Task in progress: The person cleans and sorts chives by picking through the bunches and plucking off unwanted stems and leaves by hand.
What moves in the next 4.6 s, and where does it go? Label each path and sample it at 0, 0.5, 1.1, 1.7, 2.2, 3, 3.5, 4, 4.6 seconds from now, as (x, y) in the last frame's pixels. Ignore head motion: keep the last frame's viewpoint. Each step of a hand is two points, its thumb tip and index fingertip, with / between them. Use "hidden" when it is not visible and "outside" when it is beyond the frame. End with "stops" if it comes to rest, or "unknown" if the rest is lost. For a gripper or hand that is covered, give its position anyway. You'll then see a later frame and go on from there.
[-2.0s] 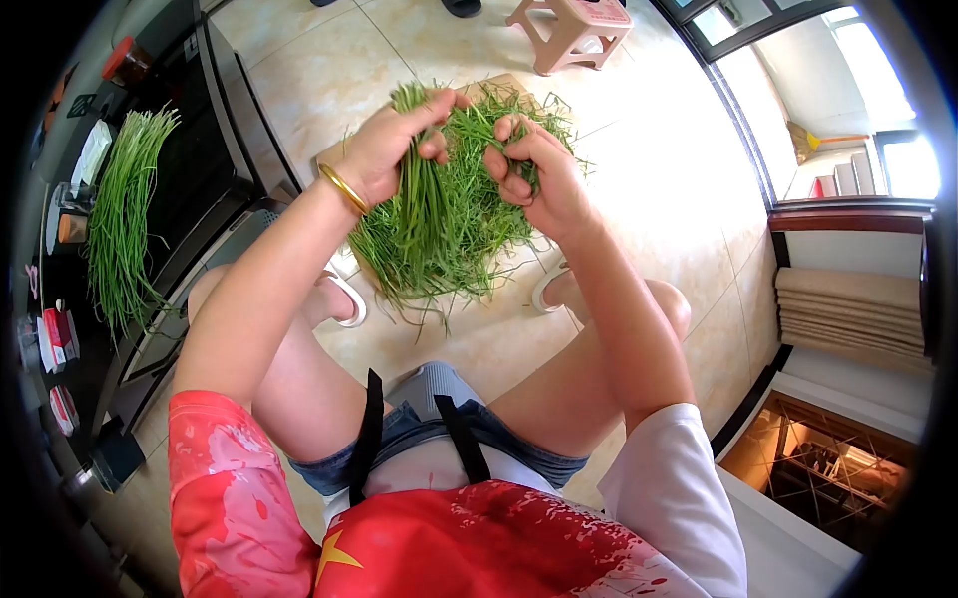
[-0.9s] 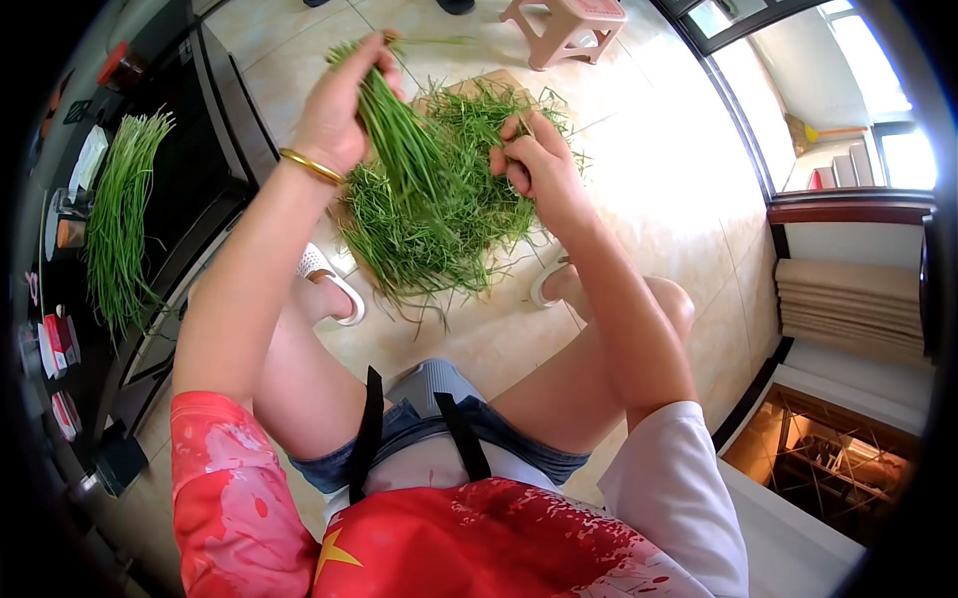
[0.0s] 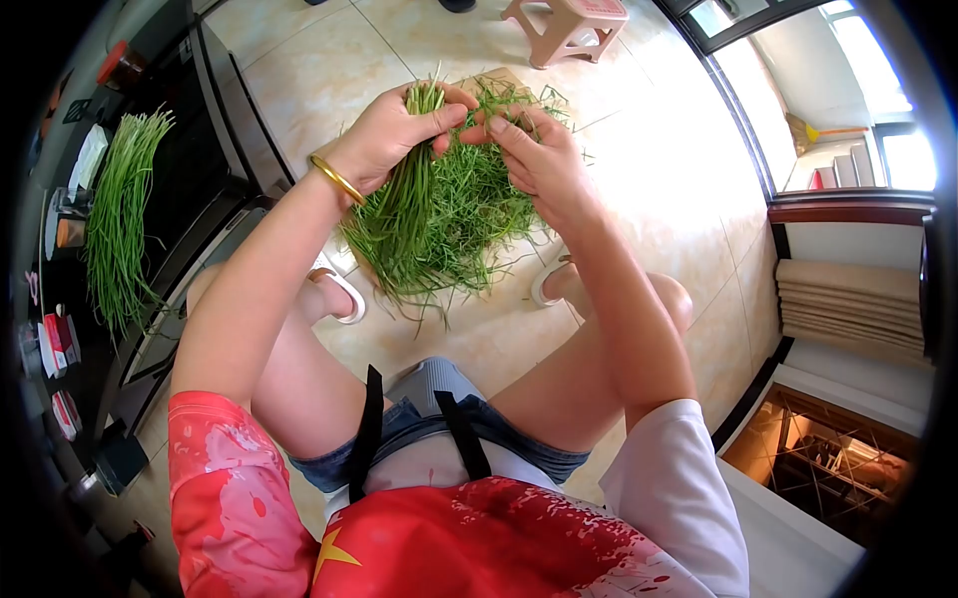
large bunch of green chives: (412, 164) (426, 149) (403, 153) (363, 145) (456, 174) (378, 161) (417, 179) (435, 172) (439, 171)
left hand: (467, 110)/(469, 109) (483, 137)/(488, 109) (419, 65)/(421, 74) (381, 43)/(373, 62) (503, 159)/(496, 156) (405, 62)/(412, 71) (468, 104)/(464, 122) (485, 99)/(484, 101) (493, 100)/(491, 102)
right hand: (499, 119)/(485, 117) (498, 116)/(502, 137) (537, 111)/(509, 105) (558, 108)/(520, 97) (518, 112)/(476, 119) (587, 124)/(556, 121) (576, 104)/(547, 94) (571, 93)/(545, 83) (508, 120)/(489, 130)

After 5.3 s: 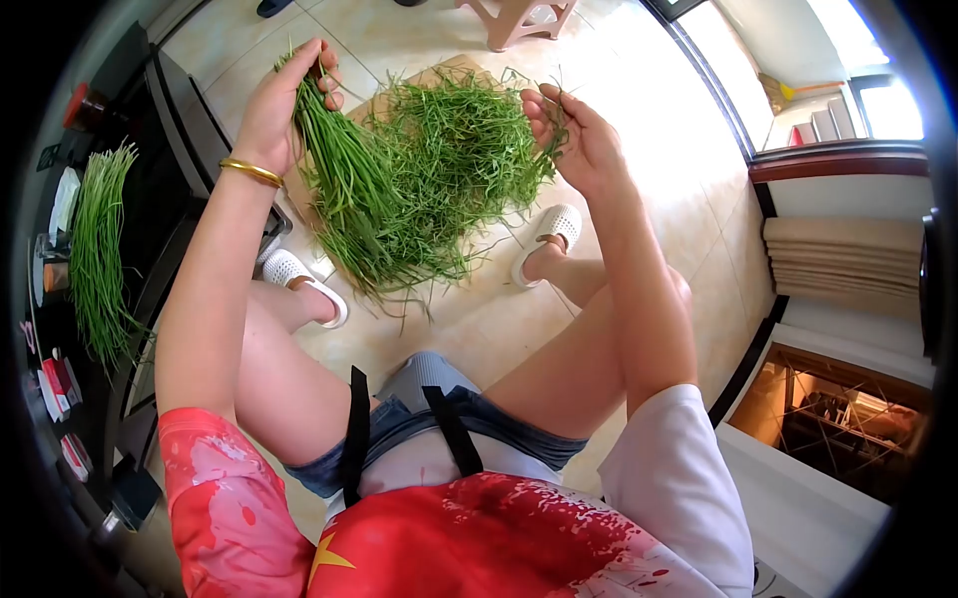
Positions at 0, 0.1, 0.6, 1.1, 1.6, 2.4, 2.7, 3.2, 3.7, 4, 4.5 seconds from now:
large bunch of green chives: (335, 152) (341, 152) (356, 152) (376, 152) (378, 154) (375, 162) (380, 162) (380, 162) (372, 155) (400, 154) (437, 148)
left hand: (317, 45)/(328, 52) (326, 48)/(337, 56) (352, 52)/(362, 72) (367, 60)/(381, 75) (376, 62)/(388, 74) (354, 66)/(356, 79) (342, 70)/(344, 88) (336, 78)/(343, 89) (355, 60)/(362, 78) (412, 71)/(411, 72) (381, 64)/(430, 77)
right hand: (566, 93)/(543, 89) (570, 93)/(548, 88) (527, 105)/(530, 100) (445, 103)/(445, 108) (410, 130)/(406, 116) (405, 158)/(417, 157) (434, 120)/(439, 108) (404, 173)/(408, 162) (436, 111)/(453, 103) (377, 168)/(382, 136) (404, 151)/(401, 157)

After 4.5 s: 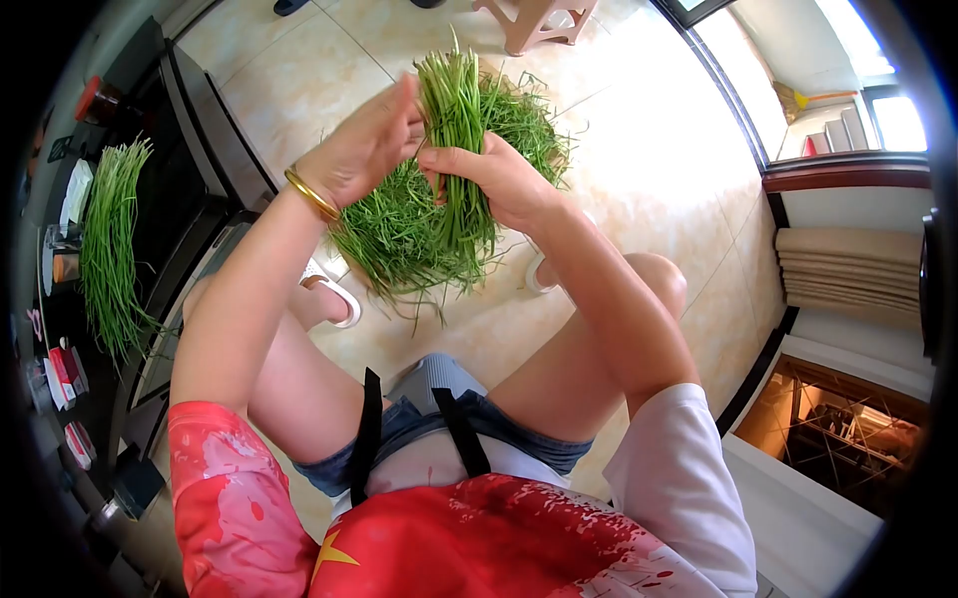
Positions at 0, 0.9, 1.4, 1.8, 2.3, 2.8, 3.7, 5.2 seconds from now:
large bunch of green chives: (458, 155) (323, 118) (449, 177) (530, 118) (552, 152) (488, 173) (490, 168) (497, 175)
left hand: (405, 70)/(452, 83) (284, 34)/(287, 60) (492, 191)/(489, 184) (468, 231)/(456, 230) (423, 130)/(426, 123) (447, 115)/(446, 117) (427, 97)/(428, 104) (438, 101)/(439, 108)
right hand: (426, 157)/(422, 163) (530, 128)/(546, 100) (436, 170)/(411, 138) (600, 49)/(579, 53) (591, 74)/(560, 68) (471, 133)/(456, 137) (471, 134)/(469, 130) (493, 113)/(485, 112)

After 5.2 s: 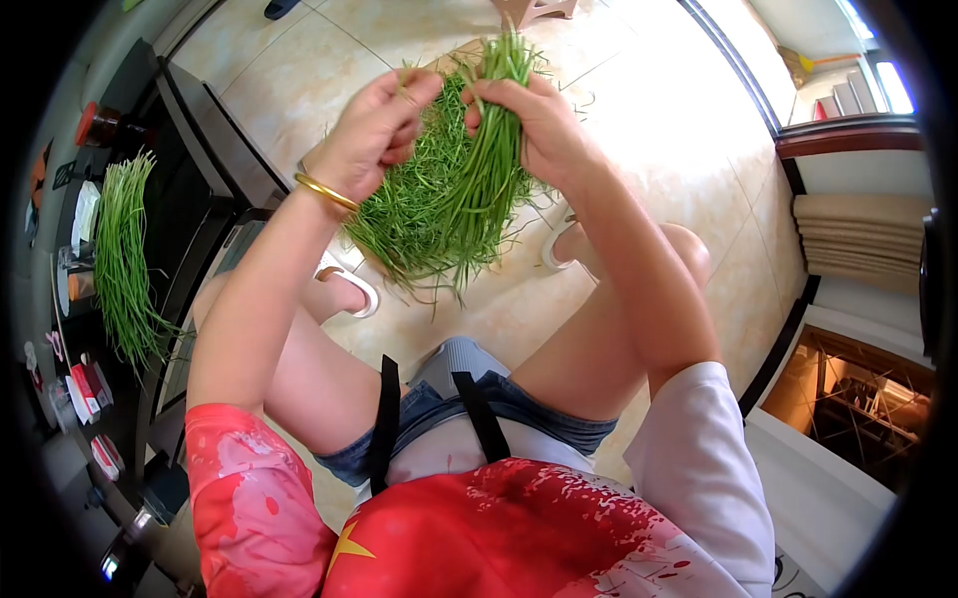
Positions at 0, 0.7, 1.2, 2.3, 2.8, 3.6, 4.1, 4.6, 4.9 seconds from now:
large bunch of green chives: (494, 147) (481, 134) (499, 140) (510, 155) (502, 156) (509, 165) (517, 163) (495, 158) (498, 151)
small bunch of chive stalks: hidden hidden hidden hidden hidden hidden hidden (432, 153) (404, 108)
left hand: (425, 77)/(428, 85) (442, 83)/(439, 96) (456, 97)/(450, 106) (465, 83)/(468, 95) (452, 70)/(456, 84) (451, 79)/(436, 73) (448, 87)/(434, 87) (452, 71)/(475, 80) (381, 50)/(408, 53)
right hand: (483, 84)/(476, 85) (457, 100)/(452, 92) (470, 106)/(470, 98) (484, 102)/(485, 115) (475, 103)/(475, 115) (483, 99)/(474, 112) (497, 95)/(483, 105) (471, 100)/(465, 109) (489, 83)/(477, 90)

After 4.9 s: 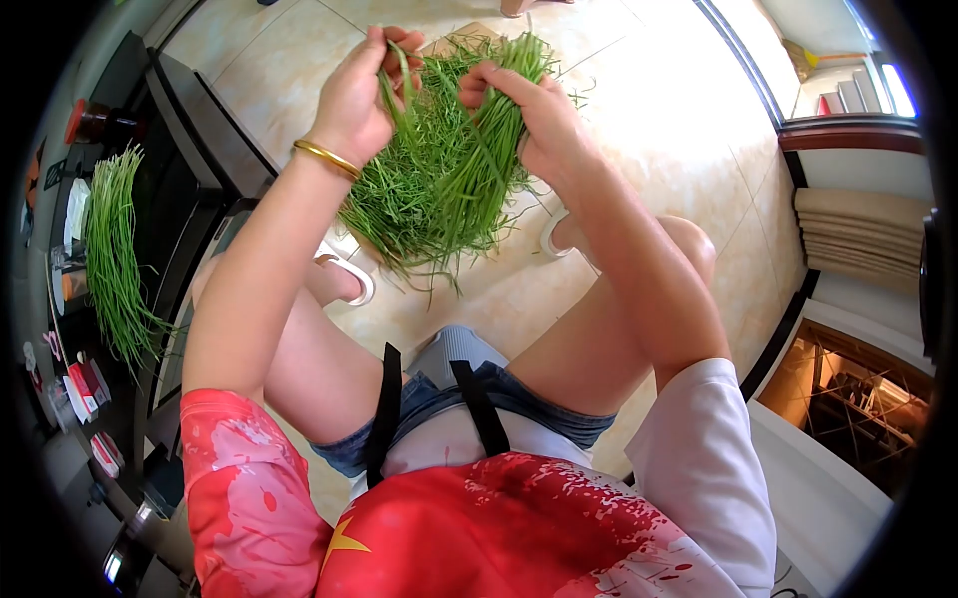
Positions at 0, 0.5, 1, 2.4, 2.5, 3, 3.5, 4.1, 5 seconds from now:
large bunch of green chives: (497, 138) (547, 116) (495, 139) (509, 145) (511, 142) (499, 147) (504, 149) (503, 150) (499, 157)
small bunch of chive stalks: (397, 93) (360, 110) (408, 133) (384, 119) (406, 131) (396, 110) (411, 121) (391, 114) (406, 137)
left hand: (373, 32)/(401, 35) (316, 22)/(324, 28) (451, 59)/(460, 67) (408, 39)/(410, 64) (447, 60)/(440, 76) (429, 39)/(431, 75) (455, 54)/(455, 69) (414, 35)/(414, 52) (475, 80)/(466, 87)
right hand: (487, 66)/(474, 74) (557, 48)/(541, 45) (481, 66)/(470, 72) (469, 100)/(474, 107) (466, 97)/(476, 106) (453, 102)/(461, 116) (472, 90)/(483, 112) (471, 89)/(463, 101) (487, 105)/(463, 112)

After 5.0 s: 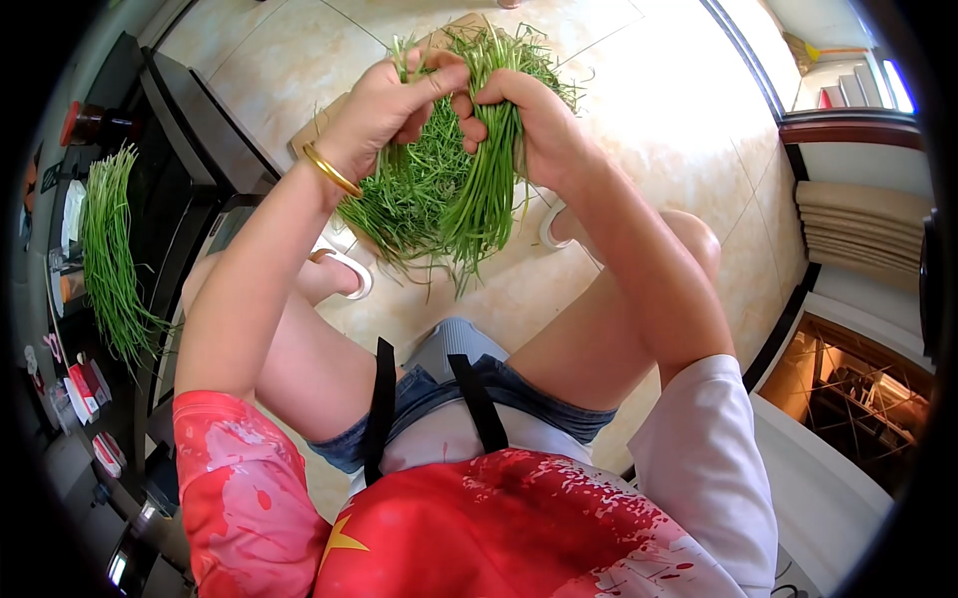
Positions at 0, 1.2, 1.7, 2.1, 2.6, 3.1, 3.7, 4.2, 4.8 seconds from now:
large bunch of green chives: (494, 147) (487, 138) (477, 144) (499, 116) (505, 139) (493, 136) stops
small bunch of chive stalks: (398, 127) (370, 107) (399, 131) (376, 113) (387, 116) (386, 116) (386, 117) (384, 121) (375, 122)
left hand: (467, 68)/(459, 75) (383, 29)/(398, 50) (470, 80)/(465, 95) (414, 41)/(418, 60) (426, 42)/(426, 63) (404, 35)/(412, 61) (420, 44)/(421, 70) (427, 49)/(418, 64) (386, 28)/(418, 54)
right hand: (481, 93)/(456, 101) (471, 86)/(451, 73) (469, 95)/(439, 97) (510, 56)/(499, 51) (443, 91)/(461, 106) (434, 100)/(453, 106) (446, 104)/(467, 109) (449, 103)/(469, 108) (442, 97)/(461, 104)

